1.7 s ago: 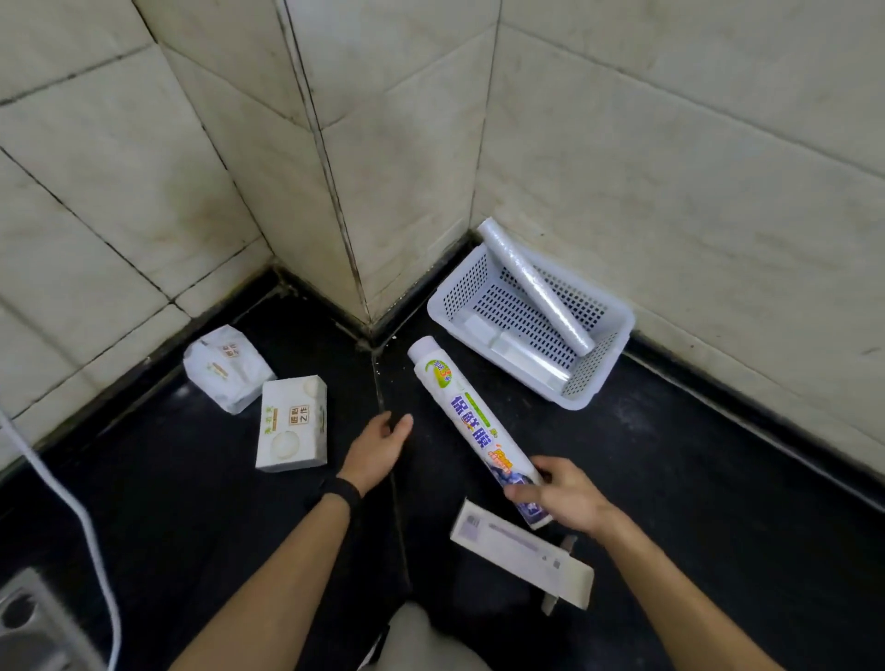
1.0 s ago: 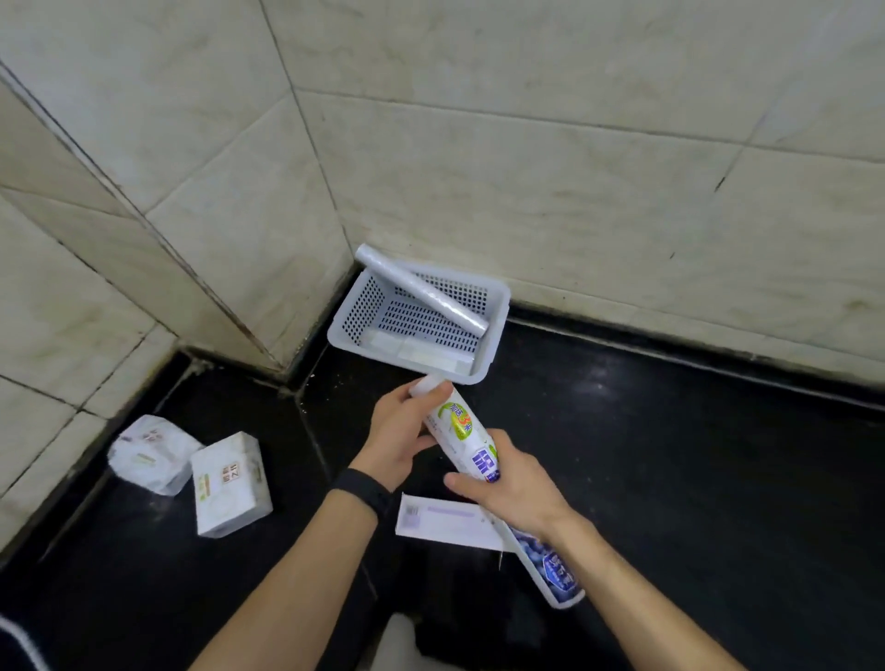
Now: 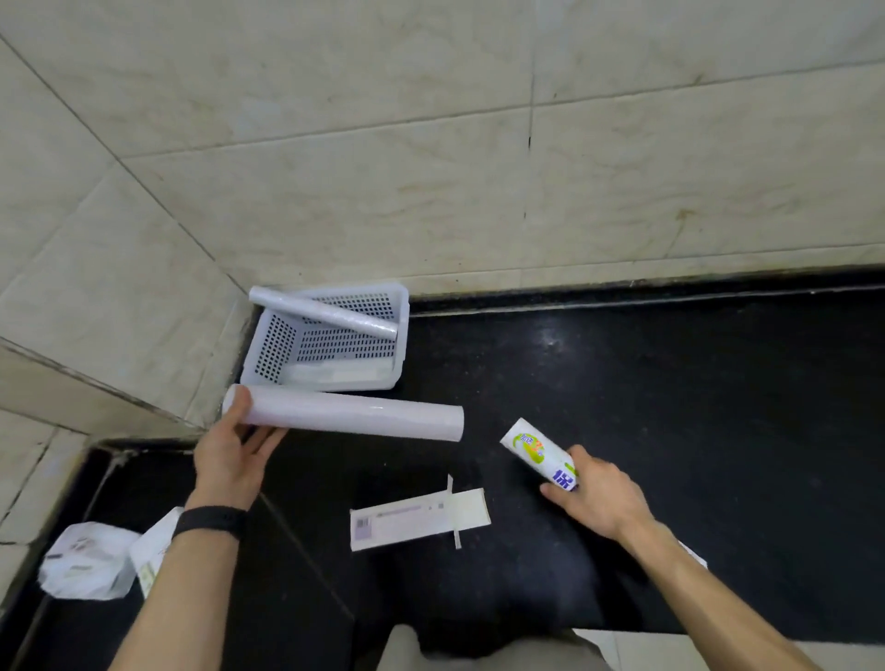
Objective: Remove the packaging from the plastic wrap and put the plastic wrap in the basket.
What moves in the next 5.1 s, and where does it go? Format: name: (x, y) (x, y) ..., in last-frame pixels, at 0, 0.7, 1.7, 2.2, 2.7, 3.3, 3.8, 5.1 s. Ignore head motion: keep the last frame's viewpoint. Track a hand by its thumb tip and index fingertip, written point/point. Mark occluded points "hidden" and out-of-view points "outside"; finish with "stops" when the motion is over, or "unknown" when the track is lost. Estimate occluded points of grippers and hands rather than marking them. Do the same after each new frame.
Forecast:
thick plastic wrap roll: (346, 414) (391, 455) (316, 369) (282, 318) (305, 323) (308, 321) (309, 324) (316, 323)
printed plastic wrap sleeve: (602, 495) (587, 494) (464, 447) hidden hidden hidden hidden hidden
left hand: (251, 388)/(248, 396) (296, 419)/(293, 427) (237, 353)/(234, 353) (272, 375)/(237, 360) (273, 376)/(238, 361) (274, 376)/(238, 359) (274, 375)/(240, 359) (295, 371)/(307, 359)
right hand: (544, 485)/(569, 470) (524, 446)/(534, 421) (350, 398)/(353, 366) (316, 335)/(321, 317) (338, 343)/(335, 315) (357, 338)/(343, 309) (360, 343)/(345, 311) (367, 367)/(372, 363)

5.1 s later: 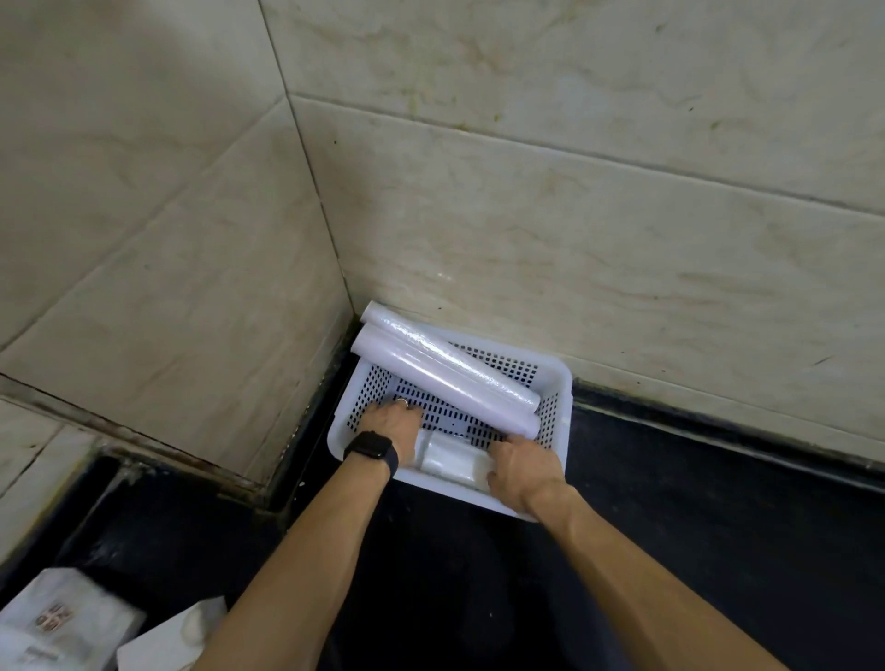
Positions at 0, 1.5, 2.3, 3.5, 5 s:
small roll of plastic bags: (408, 443) (351, 429) (354, 438) (438, 439) (419, 445)
small shiny roll of plastic bags: (463, 463) (413, 446) (416, 450) (417, 460) hidden
left hand: (393, 434)/(408, 417) (329, 450)/(334, 432) (330, 455)/(337, 437) (365, 445)/(330, 405) (363, 445)/(328, 405)
right hand: (494, 465)/(496, 456) (436, 451)/(423, 427) (439, 443)/(440, 421) (465, 445)/(472, 435) (455, 422)/(473, 383)

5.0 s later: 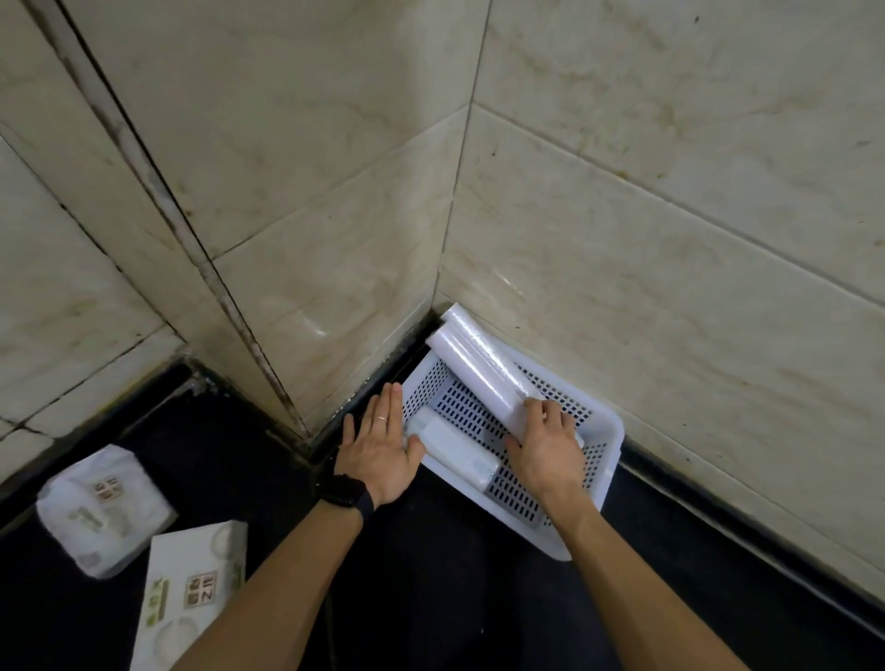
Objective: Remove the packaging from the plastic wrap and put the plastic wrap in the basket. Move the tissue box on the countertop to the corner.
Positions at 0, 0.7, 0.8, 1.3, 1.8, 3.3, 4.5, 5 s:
thick plastic wrap roll: (488, 389) (580, 359) (612, 359) (613, 361) (499, 365) (523, 383) stops
thin plastic wrap roll: (501, 361) (501, 361) (501, 361) (505, 391) (484, 392) (499, 403) stops
white tissue box: (191, 592) (191, 592) (191, 592) (191, 592) (191, 592) (191, 592) (193, 581) (185, 439)
left hand: (413, 430)/(392, 383) (435, 412)/(411, 377) (477, 397)/(446, 366) (499, 380)/(485, 374) (491, 394)/(479, 385) (450, 483)/(453, 464) outside (94, 646)/(51, 603)
right hand: (502, 438)/(528, 407) (555, 409)/(586, 383) (579, 411)/(611, 383) (593, 420)/(620, 386) (528, 410)/(535, 377) (552, 517)/(559, 477) outside/(197, 594) (165, 497)/(200, 440)

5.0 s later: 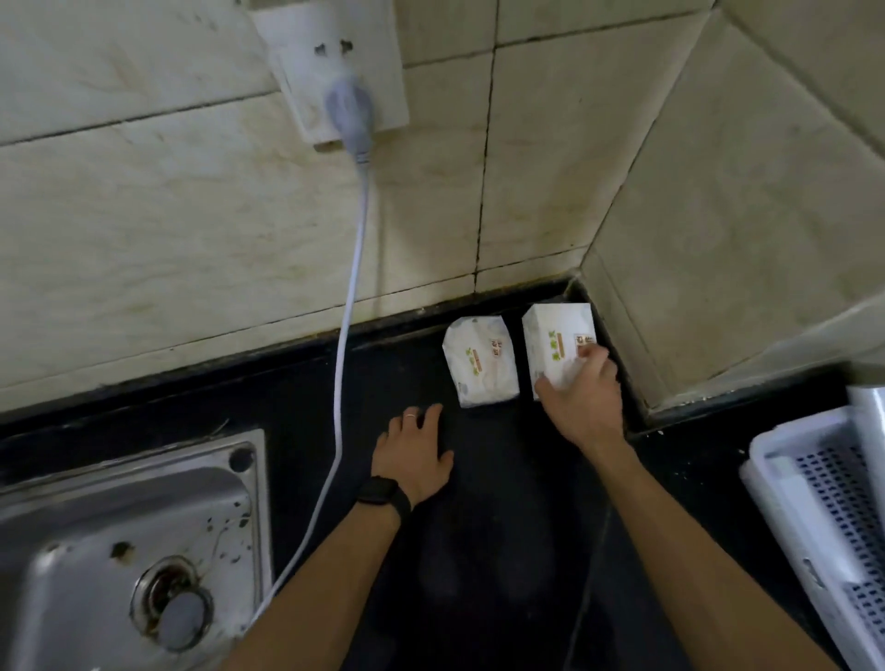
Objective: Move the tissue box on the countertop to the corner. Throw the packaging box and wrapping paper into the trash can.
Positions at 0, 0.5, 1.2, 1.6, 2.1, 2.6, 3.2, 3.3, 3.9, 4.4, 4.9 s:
white tissue box: (560, 347) (559, 321) (575, 351) stops
crumpled soft tissue pack: (480, 360) (482, 356) (545, 304) (573, 305) (570, 305) (568, 305) stops
left hand: (452, 449)/(437, 401) (485, 395)/(477, 380) (566, 337)/(541, 343) (586, 352)/(566, 347) (587, 352)/(569, 348) (564, 360)/(564, 350) (548, 414)/(570, 382) (548, 450)/(571, 420) outside outside outside
right hand: (537, 383)/(578, 357) (547, 351)/(577, 324) (560, 479)/(589, 443) (563, 483)/(593, 446) (562, 483)/(594, 446) (562, 483)/(592, 448) (571, 497)/(590, 455) (599, 518)/(606, 482) outside outside outside

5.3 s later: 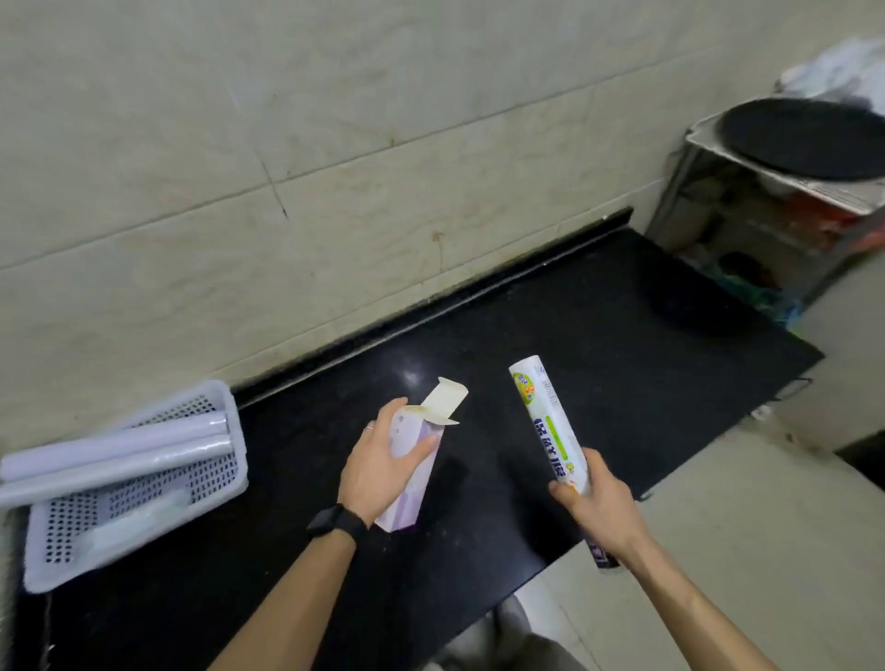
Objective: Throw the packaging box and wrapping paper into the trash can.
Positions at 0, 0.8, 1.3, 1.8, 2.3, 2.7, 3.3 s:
printed plastic wrap sleeve: (564, 461) outside outside outside outside outside outside
white and purple packaging box: (412, 465) (862, 540) outside outside outside outside outside
left hand: (434, 435)/(408, 401) outside outside outside outside outside outside
right hand: (552, 486)/(565, 458) outside outside outside outside outside outside

